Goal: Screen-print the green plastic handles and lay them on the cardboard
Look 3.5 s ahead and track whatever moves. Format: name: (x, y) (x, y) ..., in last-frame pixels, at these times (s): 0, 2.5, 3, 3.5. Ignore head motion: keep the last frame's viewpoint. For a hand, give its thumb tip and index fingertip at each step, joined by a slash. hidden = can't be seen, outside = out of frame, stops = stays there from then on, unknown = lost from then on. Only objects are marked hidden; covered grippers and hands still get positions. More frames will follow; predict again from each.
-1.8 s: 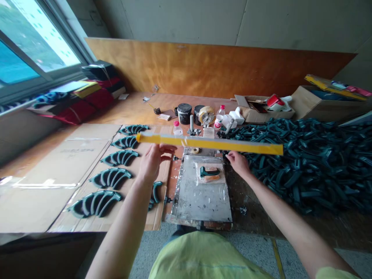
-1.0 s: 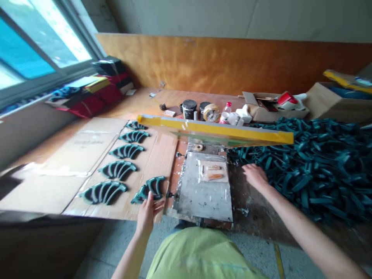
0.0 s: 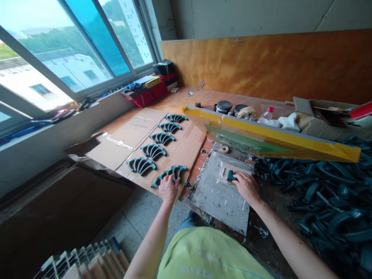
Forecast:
yellow-edged screen printing frame: (256, 139) (256, 139) (249, 142) (224, 169)
bunch of nested green handles: (173, 174) (190, 119) (194, 121) (194, 121)
green plastic handle: (159, 181) (182, 120) (185, 120) (185, 120)
left hand: (178, 179)/(174, 177) (200, 126)/(195, 122) (195, 128)/(197, 128) (193, 143)/(201, 149)

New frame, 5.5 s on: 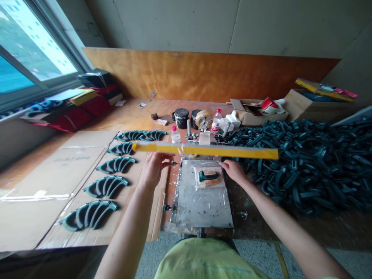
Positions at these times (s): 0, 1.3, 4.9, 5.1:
yellow-edged screen printing frame: (205, 152) (196, 139) (200, 139) (198, 181)
green plastic handle: (208, 177) (200, 191) (151, 194) (151, 194)
left hand: (161, 146)/(168, 149) (207, 192)/(209, 195) (153, 136)/(163, 148) (160, 165)/(168, 168)
right hand: (221, 164)/(221, 164) (206, 191)/(204, 192) (204, 185)/(200, 174) unknown

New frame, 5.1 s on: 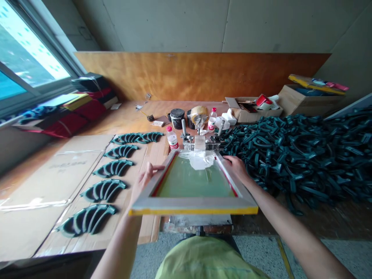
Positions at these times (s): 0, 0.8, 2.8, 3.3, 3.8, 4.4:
yellow-edged screen printing frame: (195, 180) (197, 192) (204, 136) (204, 136) (197, 177) (196, 192)
small ink-covered squeegee: (200, 143) (204, 172) hidden hidden (197, 143) (199, 164)
green plastic handle: hidden hidden (240, 168) (202, 175) hidden hidden
left hand: (155, 165)/(163, 168) (171, 190)/(170, 185) unknown

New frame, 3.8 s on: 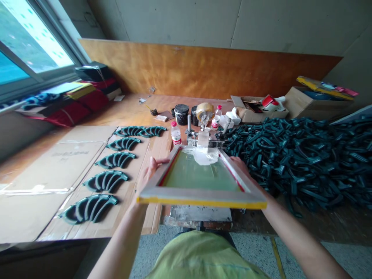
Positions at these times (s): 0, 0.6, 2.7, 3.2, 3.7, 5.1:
yellow-edged screen printing frame: (201, 174) (197, 188) (210, 133) (210, 133) (201, 175) (198, 188)
small ink-covered squeegee: (203, 139) (204, 161) hidden hidden (204, 140) (204, 150)
green plastic handle: hidden hidden (134, 200) (142, 195) stops
left hand: (157, 159)/(169, 163) (172, 185)/(171, 179) (134, 196)/(142, 207) (150, 161)/(155, 165) (155, 163)/(167, 164) (170, 183)/(168, 176)

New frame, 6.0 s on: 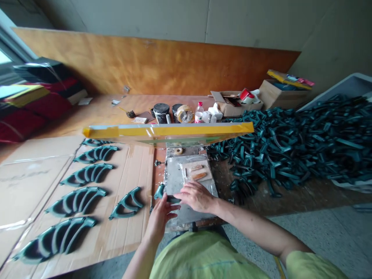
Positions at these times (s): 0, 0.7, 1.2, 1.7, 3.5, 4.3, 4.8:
yellow-edged screen printing frame: (174, 133) (174, 133) (174, 133) (182, 173) (180, 165) (179, 135) (179, 135)
green plastic handle: (166, 196) (113, 226) (122, 221) hidden (108, 222) stops
green plastic handle: hidden (215, 162) (193, 172) hidden hidden (132, 216) (111, 231)
left hand: (165, 195)/(172, 199) (116, 223)/(118, 230) (123, 192)/(127, 200) (127, 162)/(144, 165) (133, 158)/(145, 157) (134, 212)/(144, 213) (111, 232)/(127, 229)
right hand: (184, 194)/(182, 192) (216, 161)/(212, 158) (196, 172)/(191, 174) (212, 154)/(207, 152) (208, 145)/(208, 144) (220, 185)/(218, 183) (228, 180)/(235, 181)

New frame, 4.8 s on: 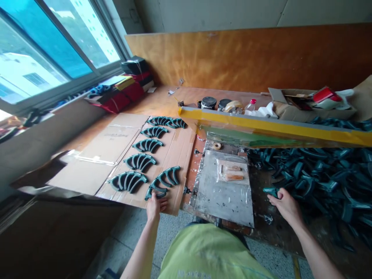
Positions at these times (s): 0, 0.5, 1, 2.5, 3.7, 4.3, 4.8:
yellow-edged screen printing frame: (250, 130) (250, 130) (250, 130) (250, 130) (220, 184) stops
small ink-covered squeegee: hidden hidden hidden hidden (231, 152) (232, 168) (228, 151)
green plastic handle: (175, 174) (175, 174) (175, 171) hidden (186, 133) stops
green plastic handle: (169, 177) (169, 177) (169, 174) hidden (181, 133) stops
green plastic handle: (162, 180) (162, 180) (163, 178) hidden (177, 133) stops
green plastic handle: (157, 184) (157, 184) (157, 183) hidden (173, 133) stops
green plastic handle: (153, 191) (152, 192) (151, 192) hidden (168, 134) stops
green plastic handle: (273, 193) (233, 170) (228, 170) (227, 172) hidden hidden hidden
left hand: (155, 192)/(164, 195) (157, 191)/(158, 196) (177, 176)/(168, 180) (191, 135)/(189, 135) (196, 176)/(193, 170) (196, 177)/(195, 171) (195, 175)/(192, 168)
right hand: (268, 194)/(278, 200) (235, 174)/(231, 173) (230, 175)/(226, 173) (217, 178)/(217, 170) (232, 154)/(233, 152) (236, 171)/(233, 173) (229, 155)/(226, 144)

